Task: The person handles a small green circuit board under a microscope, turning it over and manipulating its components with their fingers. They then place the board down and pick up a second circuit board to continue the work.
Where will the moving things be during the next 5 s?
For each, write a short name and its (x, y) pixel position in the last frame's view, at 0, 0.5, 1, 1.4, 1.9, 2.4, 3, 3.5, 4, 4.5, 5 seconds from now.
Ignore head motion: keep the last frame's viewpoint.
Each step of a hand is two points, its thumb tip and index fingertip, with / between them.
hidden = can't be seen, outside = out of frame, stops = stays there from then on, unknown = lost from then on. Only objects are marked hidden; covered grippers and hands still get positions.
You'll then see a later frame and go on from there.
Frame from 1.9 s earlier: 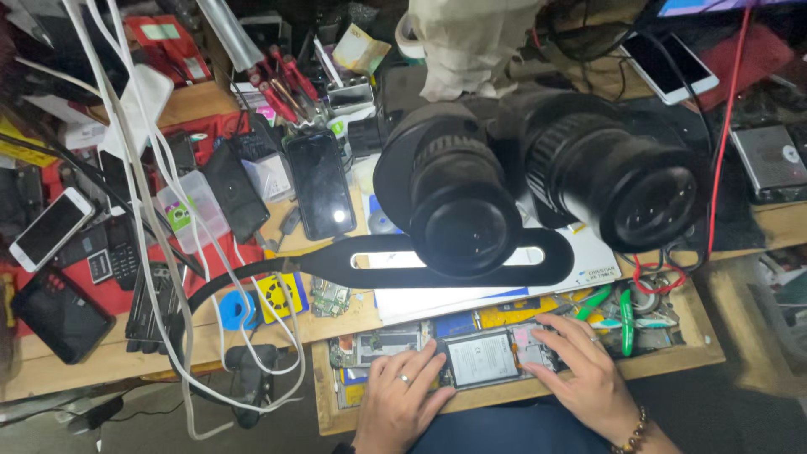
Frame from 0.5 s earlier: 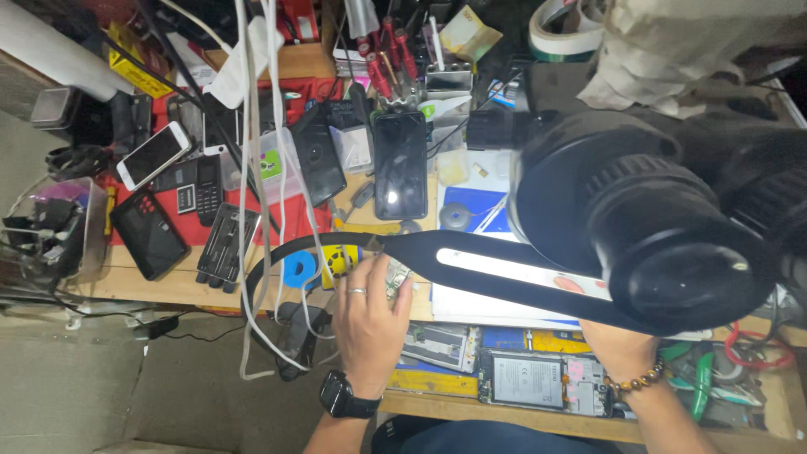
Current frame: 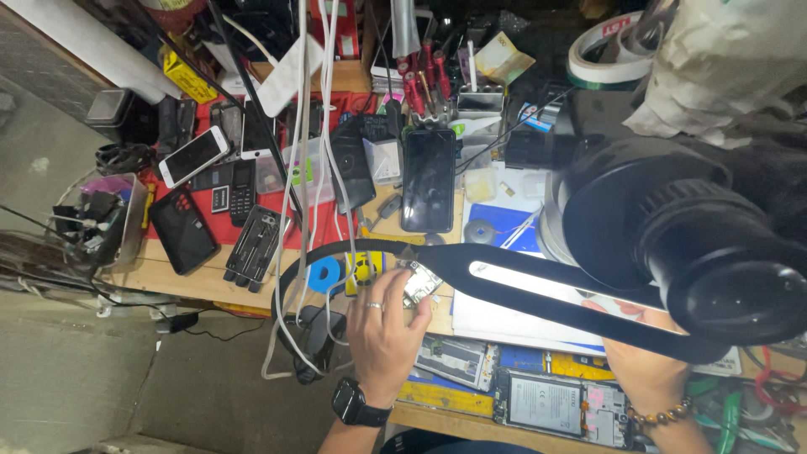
small green circuit board: (419, 282) (503, 286) (516, 291) (517, 293) (515, 298) (516, 295) (515, 305) stops
left hand: (422, 298)/(405, 272) (492, 315)/(489, 300) (501, 312)/(493, 277) (502, 313)/(495, 287) (501, 315)/(495, 288) (502, 314)/(490, 281) (491, 308)/(495, 283) (494, 307)/(494, 279) (501, 306)/(503, 282) (513, 306)/(504, 286) (514, 315)/(512, 303)
right hand: (589, 308)/(623, 308) (599, 324)/(614, 312) (541, 325)/(541, 312) (541, 325)/(541, 311) (540, 326)/(542, 309) (532, 334)/(542, 316) (547, 320)/(546, 299) (554, 324)/(546, 299) (554, 321)/(546, 308) (556, 329)/(551, 318) (549, 329)/(550, 312)

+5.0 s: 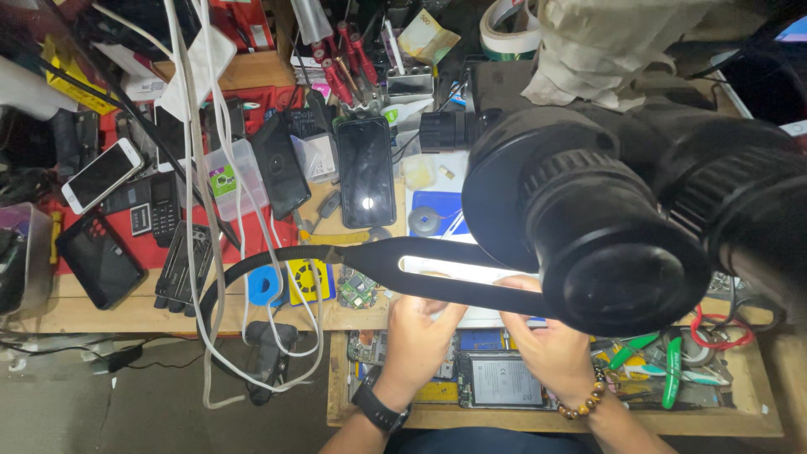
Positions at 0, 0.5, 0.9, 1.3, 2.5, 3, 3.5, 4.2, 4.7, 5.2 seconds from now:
small green circuit board: (470, 287) (472, 285) (478, 269) (475, 268) (473, 269) (471, 271) (476, 267) (477, 267) (477, 266) (475, 294)
left hand: (464, 296)/(462, 285) (461, 320)/(462, 304) (457, 299)/(459, 283) (456, 292)/(451, 266) (462, 294)/(446, 264) (462, 293)/(445, 258) (462, 294)/(447, 258) (460, 294)/(447, 262) (462, 293)/(447, 260) (464, 300)/(457, 277)

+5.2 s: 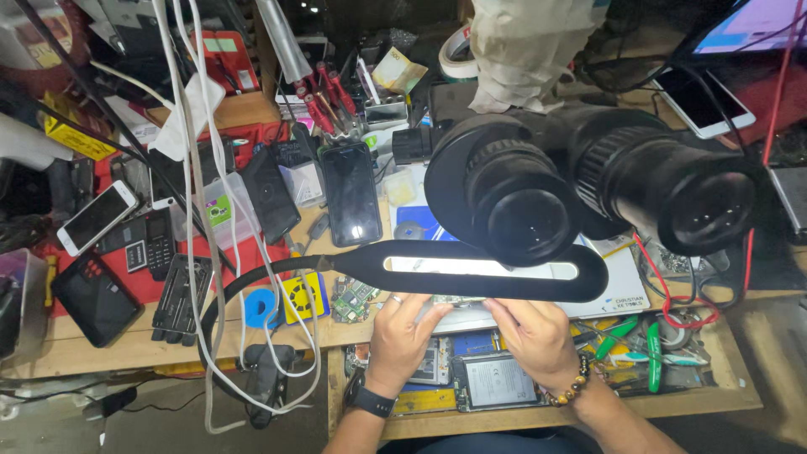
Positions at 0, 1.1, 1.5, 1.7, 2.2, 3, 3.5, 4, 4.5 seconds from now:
small green circuit board: (459, 299) (458, 306) (456, 307) (455, 308) (456, 306) (444, 289) (428, 267) (442, 278) (446, 288)
left hand: (450, 306)/(441, 284) (438, 300)/(432, 293) (439, 299)/(433, 294) (440, 299)/(433, 294) (439, 299)/(435, 291) (433, 290)/(428, 284) (412, 273)/(410, 261) (448, 305)/(445, 299) (452, 305)/(447, 303)
right hand: (489, 304)/(491, 296) (483, 301)/(477, 295) (474, 300)/(476, 294) (475, 299)/(477, 290) (476, 299)/(476, 291) (526, 327)/(528, 314) (546, 381)/(546, 370) (539, 384)/(543, 374) (552, 405)/(544, 389)

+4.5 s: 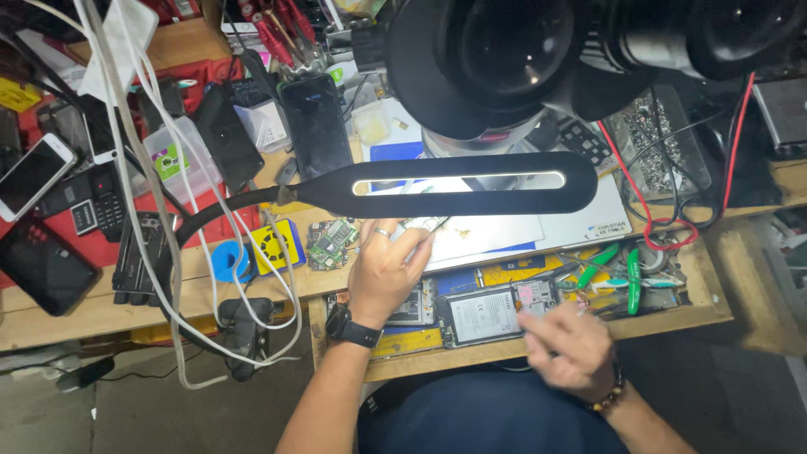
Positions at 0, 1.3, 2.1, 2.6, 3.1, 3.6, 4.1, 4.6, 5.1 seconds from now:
left hand: (429, 240)/(424, 238) (426, 244)/(420, 240) (419, 233)/(403, 198) (423, 234)/(417, 227) (424, 235)/(420, 226) (424, 234)/(415, 231) (423, 233)/(417, 220) stops
right hand: (531, 332)/(524, 316) (457, 234)/(454, 220) (441, 238)/(443, 218) (432, 232)/(430, 214) (480, 196)/(528, 166) (476, 217)/(489, 201) (433, 231)/(431, 214) (432, 241)/(431, 217) (428, 230)/(429, 218)

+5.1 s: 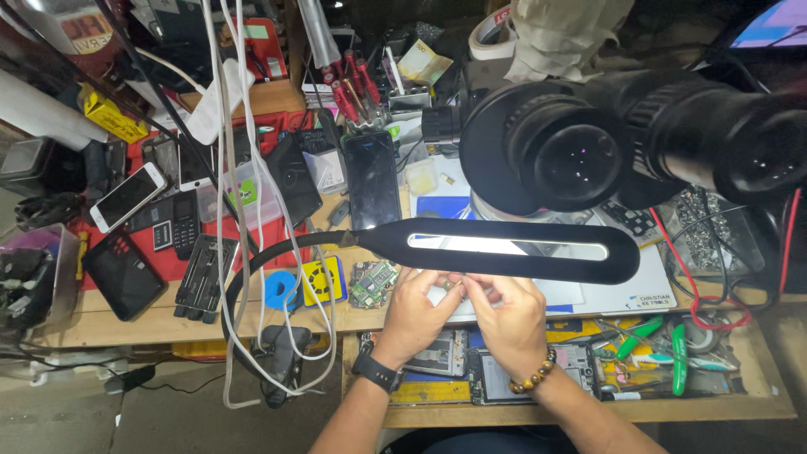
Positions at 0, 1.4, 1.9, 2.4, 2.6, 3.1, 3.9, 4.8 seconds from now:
small green circuit board: (455, 279) (456, 283) (454, 282) (457, 280) (458, 280) (457, 283) (455, 282) (437, 257)
left hand: (463, 288)/(459, 271) (455, 290)/(451, 270) (449, 282)/(440, 248) (450, 281)/(446, 264) (449, 281)/(447, 265) (450, 282)/(446, 259) (449, 281)/(445, 271) (441, 271)/(431, 251)
right hand: (467, 283)/(470, 271) (477, 271)/(477, 255) (471, 273)/(471, 264) (471, 272)/(470, 261) (469, 272)/(471, 264) (469, 276)/(469, 266) (470, 276)/(470, 266) (486, 271)/(484, 259)

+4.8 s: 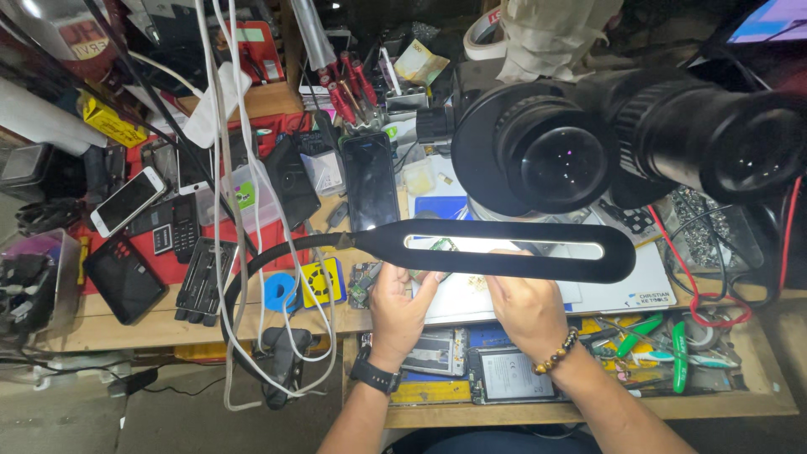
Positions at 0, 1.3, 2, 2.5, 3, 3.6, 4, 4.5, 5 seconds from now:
small green circuit board: (435, 259) (447, 275) (450, 271) (459, 259) stops
left hand: (440, 272)/(429, 252) (425, 263)/(428, 250) (429, 261)/(428, 257) (460, 278)/(432, 234) (452, 272)/(442, 232) (451, 275)/(443, 234) (455, 274)/(451, 242) (455, 268)/(463, 260) (455, 270)/(450, 242)
right hand: (484, 272)/(483, 260) (479, 269)/(475, 261) (476, 276)/(482, 273) (477, 282)/(475, 269) (469, 284)/(483, 272) (471, 281)/(474, 262) (467, 281)/(466, 267) (472, 281)/(469, 270) (472, 280)/(476, 266)

